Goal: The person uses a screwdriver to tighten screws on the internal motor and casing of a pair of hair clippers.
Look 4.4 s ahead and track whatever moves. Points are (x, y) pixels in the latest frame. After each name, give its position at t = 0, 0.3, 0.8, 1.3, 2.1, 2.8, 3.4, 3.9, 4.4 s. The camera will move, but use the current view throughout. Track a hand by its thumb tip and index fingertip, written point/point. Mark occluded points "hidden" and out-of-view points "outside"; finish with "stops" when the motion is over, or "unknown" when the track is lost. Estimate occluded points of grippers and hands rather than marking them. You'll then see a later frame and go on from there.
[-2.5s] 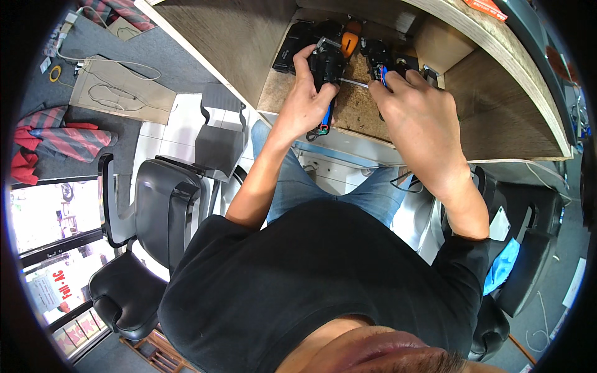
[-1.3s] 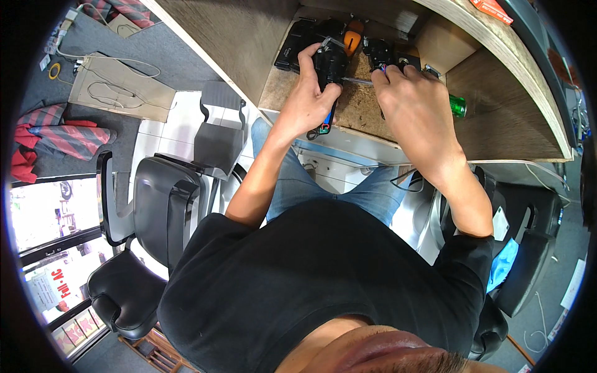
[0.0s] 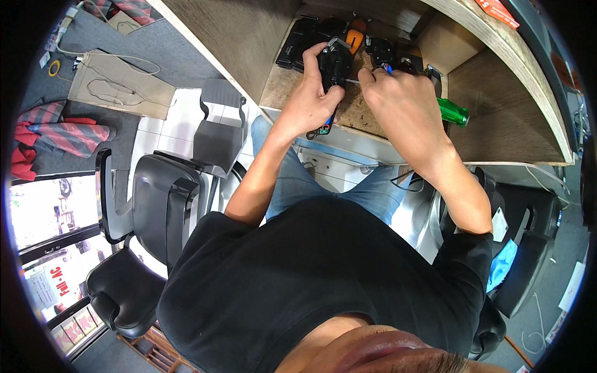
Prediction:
green-handled screwdriver: (442, 109) (442, 109) (438, 116) (438, 113) (367, 195) (398, 134) (396, 136) (397, 135) (403, 119)
left hand: (339, 90)/(322, 48) (338, 89)/(322, 48) (338, 88)/(320, 47) (340, 88)/(323, 46) (344, 86)/(321, 50) (340, 94)/(333, 50) (344, 99)/(343, 50) stops
right hand: (378, 95)/(377, 86) (378, 95)/(377, 87) (374, 96)/(372, 88) (372, 92)/(368, 80) (366, 214)/(350, 198) (404, 154)/(407, 128) (403, 155)/(405, 129) (402, 154)/(404, 129) (416, 141)/(429, 132)

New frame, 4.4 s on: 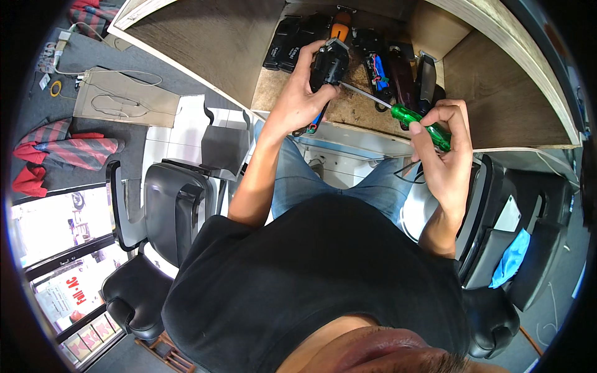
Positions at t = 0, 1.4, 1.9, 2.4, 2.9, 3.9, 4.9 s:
black hair clipper with exposed blue battery: (325, 77) (323, 78) (321, 78) (321, 77) (322, 77) (322, 78) (311, 81)
green-handled screwdriver: (395, 109) (396, 104) (390, 110) (389, 109) (391, 106) (390, 108) (376, 118)
left hand: (335, 93)/(328, 46) (329, 92)/(323, 46) (329, 93)/(324, 46) (329, 92)/(323, 45) (329, 93)/(323, 45) (329, 92)/(324, 46) (318, 65)/(301, 41)
right hand: (411, 131)/(424, 121) (413, 128)/(438, 121) (410, 136)/(435, 124) (411, 131)/(432, 128) (413, 126)/(434, 115) (415, 132)/(435, 122) (397, 137)/(386, 139)

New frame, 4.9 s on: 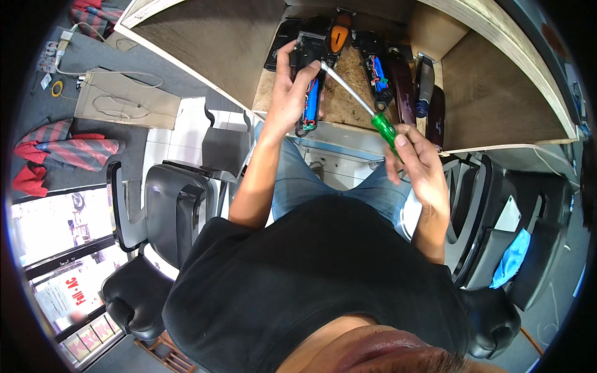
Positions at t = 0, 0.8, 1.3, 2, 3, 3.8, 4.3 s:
green-handled screwdriver: (376, 118) (372, 71) (360, 74) (355, 75) (359, 79) (339, 94) (336, 95)
left hand: (318, 67)/(302, 44) (312, 60)/(301, 44) (315, 61)/(302, 43) (316, 60)/(304, 44) (286, 52)/(304, 42) (294, 56)/(317, 47) (298, 56)/(318, 51)
right hand: (397, 137)/(385, 139) (370, 71)/(360, 57) (371, 76)/(354, 67) (363, 73)/(355, 70) (356, 83)/(356, 75) (319, 86)/(320, 76) (315, 90)/(320, 78)

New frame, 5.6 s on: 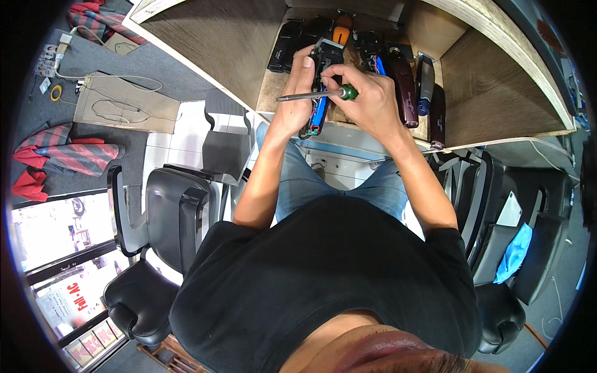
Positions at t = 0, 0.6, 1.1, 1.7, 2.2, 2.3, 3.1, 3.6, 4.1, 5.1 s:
green-handled screwdriver: (345, 92) (346, 92) (343, 92) (348, 83) (344, 87) (344, 85) (347, 82) (391, 91) (394, 108) (392, 105)
left hand: (306, 58)/(319, 50) (308, 59)/(319, 50) (307, 60)/(319, 50) (315, 77)/(321, 47) (311, 75)/(319, 51) (311, 77)/(318, 54) (317, 75)/(314, 46) (313, 75)/(313, 46) (318, 80)/(323, 50) (323, 78)/(324, 49)
right hand: (328, 91)/(331, 78) (331, 89)/(332, 77) (331, 92)/(334, 80) (333, 84)/(333, 75) (329, 90)/(331, 77) (329, 90)/(330, 77) (330, 85)/(331, 74) (398, 108)/(399, 81) (407, 126)/(397, 103) (407, 123)/(394, 98)

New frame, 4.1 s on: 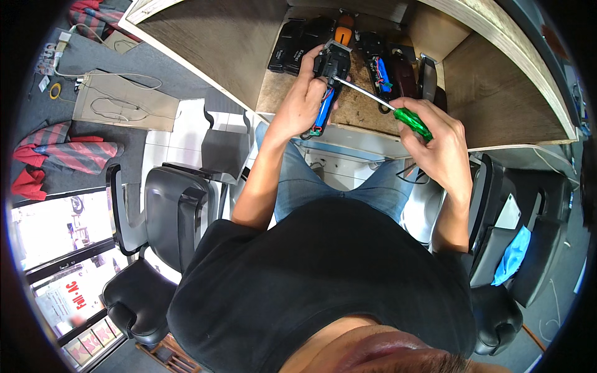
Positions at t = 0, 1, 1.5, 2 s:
green-handled screwdriver: (396, 111) (393, 108) (384, 86) (383, 86)
right hand: (408, 129)/(399, 106) (408, 126)/(395, 101) (401, 99)/(381, 60) (409, 97)/(398, 74)

